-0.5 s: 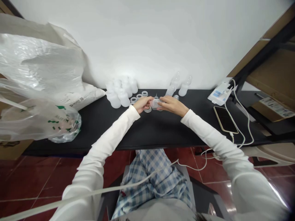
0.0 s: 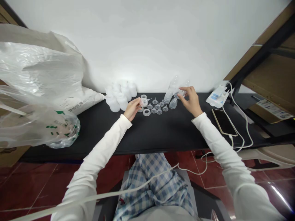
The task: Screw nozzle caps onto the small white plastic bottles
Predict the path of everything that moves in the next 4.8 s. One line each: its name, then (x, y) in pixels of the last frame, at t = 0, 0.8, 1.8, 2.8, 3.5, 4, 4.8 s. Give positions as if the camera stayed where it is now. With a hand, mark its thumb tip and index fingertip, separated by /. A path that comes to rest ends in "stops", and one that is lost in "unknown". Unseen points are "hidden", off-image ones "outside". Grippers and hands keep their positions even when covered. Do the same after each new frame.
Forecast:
white plastic bottle: (181, 93) (181, 93) (181, 93) (181, 93) (196, 94) (149, 101) (145, 102)
clear dome cover: (181, 93) (177, 99) stops
clear dome cover: (188, 82) (188, 82) (188, 82) (186, 83) (205, 80) (168, 96) (164, 104)
translucent screw ring: (144, 103) (148, 104) (139, 94) hidden hidden hidden hidden
translucent screw ring: (185, 87) (185, 87) (185, 87) (184, 86) (202, 85) (163, 97) (159, 105)
clear pointed nozzle: (149, 100) (151, 104) (169, 106) hidden hidden hidden hidden
left hand: (142, 97)/(141, 101) (149, 102)/(146, 105) (139, 94)/(139, 90) (149, 96)/(151, 95) (150, 94)/(148, 90) (153, 98)/(148, 94) (145, 93)/(142, 99)
right hand: (178, 94)/(179, 88) (149, 106)/(151, 106) (170, 107)/(169, 106) (179, 87)/(187, 81) (196, 85)/(208, 77) (168, 85)/(165, 90) (161, 100)/(158, 104)

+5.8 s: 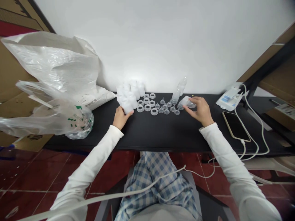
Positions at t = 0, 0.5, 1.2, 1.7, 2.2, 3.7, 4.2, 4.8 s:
clear dome cover: (190, 103) (178, 102) (172, 105) (171, 102) (192, 101) (186, 99) stops
translucent screw ring: (185, 101) (171, 101) (165, 105) (163, 102) (149, 105) (145, 99) (157, 97) hidden
clear pointed nozzle: hidden hidden hidden (167, 101) (152, 105) (196, 105) (188, 112) (188, 112)
left hand: (132, 112)/(125, 110) (133, 109)/(126, 107) (164, 103)/(161, 106) (164, 98)/(161, 104) (148, 98)/(147, 103) (147, 93)/(146, 99) (157, 96)/(158, 93) (153, 97)/(156, 97)
right hand: (183, 106)/(187, 100) (170, 102)/(175, 99) (164, 105)/(167, 105) (173, 99)/(170, 98) (185, 104)/(186, 97) (195, 108)/(195, 106) (194, 98)/(194, 99) (181, 86)/(182, 78)

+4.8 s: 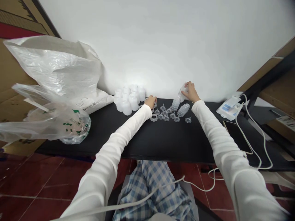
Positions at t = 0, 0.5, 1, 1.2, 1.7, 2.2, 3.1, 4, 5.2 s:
white plastic bottle: (182, 96) (206, 95) (154, 108) (150, 109) (147, 112) (131, 116) (123, 116) (128, 109) (128, 109)
clear dome cover: (187, 86) (216, 92) (173, 106) (166, 108) (167, 110) (186, 112) (184, 115) (166, 108) (168, 109)
translucent screw ring: (185, 90) (211, 93) (167, 107) (161, 109) (161, 111) (180, 110) (178, 114) (162, 108) (164, 111)
left hand: (153, 103)/(157, 103) (171, 112)/(167, 97) unknown
right hand: (181, 93)/(183, 85) (199, 89)/(205, 87) (170, 96)/(173, 105) (165, 108)/(164, 108) (162, 109)/(160, 108) (179, 114)/(180, 105) (178, 117)/(179, 108) (163, 102)/(165, 109) (168, 104)/(169, 109)

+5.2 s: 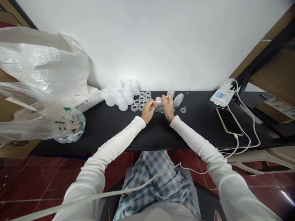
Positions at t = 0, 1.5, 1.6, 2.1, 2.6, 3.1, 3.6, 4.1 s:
clear dome cover: (163, 100) (175, 87) (183, 83) (181, 86) (193, 89) (181, 95) (179, 94) (179, 94)
translucent screw ring: (158, 101) (137, 103) (139, 111) (139, 112) (142, 110) (143, 110) (143, 104) (156, 104)
clear pointed nozzle: hidden (140, 102) (140, 110) (140, 111) (143, 110) (144, 109) (144, 103) (159, 103)
left hand: (160, 103)/(156, 108) (139, 97)/(137, 103) (140, 103)/(138, 109) (141, 109)/(138, 112) (142, 106)/(141, 108) (142, 106)/(142, 108) (140, 101)/(142, 100) (159, 107)/(159, 99)
right hand: (163, 95)/(164, 101) (173, 92)/(170, 86) (179, 87)/(182, 79) (177, 89)/(182, 80) (188, 91)/(193, 88) (179, 98)/(178, 94) (176, 95)/(181, 85) (157, 104)/(160, 102)

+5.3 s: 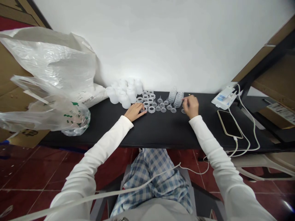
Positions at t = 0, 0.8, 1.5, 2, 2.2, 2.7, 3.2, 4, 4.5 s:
white plastic bottle: (125, 101) (125, 101) (122, 99) (125, 98) (145, 101) (154, 97) (154, 98) (125, 102) (126, 103)
clear pointed nozzle: (185, 101) (168, 104) (183, 110) (183, 110) (184, 108) (159, 107) (159, 108) (160, 109) (162, 107)
left hand: (147, 112)/(144, 110) (154, 114)/(155, 112) (129, 102)/(115, 97) (131, 102)/(124, 100) (149, 106)/(142, 99) (150, 95)/(148, 91) (151, 96)/(148, 92) (130, 108)/(117, 101) (156, 109)/(152, 108)
right hand: (184, 99)/(181, 101) (166, 104)/(165, 107) (182, 111)/(181, 110) (183, 112)/(182, 110) (182, 110)/(181, 108) (159, 107)/(156, 105) (160, 109)/(159, 108) (160, 109)/(159, 108) (162, 107)/(161, 107)

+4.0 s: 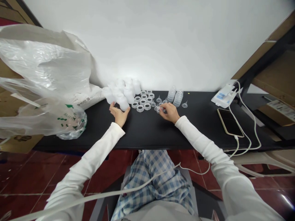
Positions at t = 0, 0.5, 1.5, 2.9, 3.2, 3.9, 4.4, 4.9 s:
translucent screw ring: (147, 107) (151, 107) (159, 99) (154, 101) (156, 99) (155, 99) (156, 100) (158, 102)
clear pointed nozzle: (159, 109) (161, 108) (161, 99) (157, 102) (158, 100) (157, 100) (158, 100) (160, 102)
left hand: (128, 109)/(115, 102) (155, 109)/(151, 108) (160, 103)/(157, 99) (156, 102)/(156, 100) (157, 101)/(157, 99) (158, 101)/(156, 101) (158, 102)/(157, 102) (160, 105)/(156, 102)
right hand: (159, 109)/(158, 108) (161, 107)/(160, 107) (160, 100)/(163, 98) (157, 103)/(155, 100) (158, 101)/(158, 98) (157, 101)/(158, 99) (157, 102)/(157, 102) (158, 104)/(156, 101)

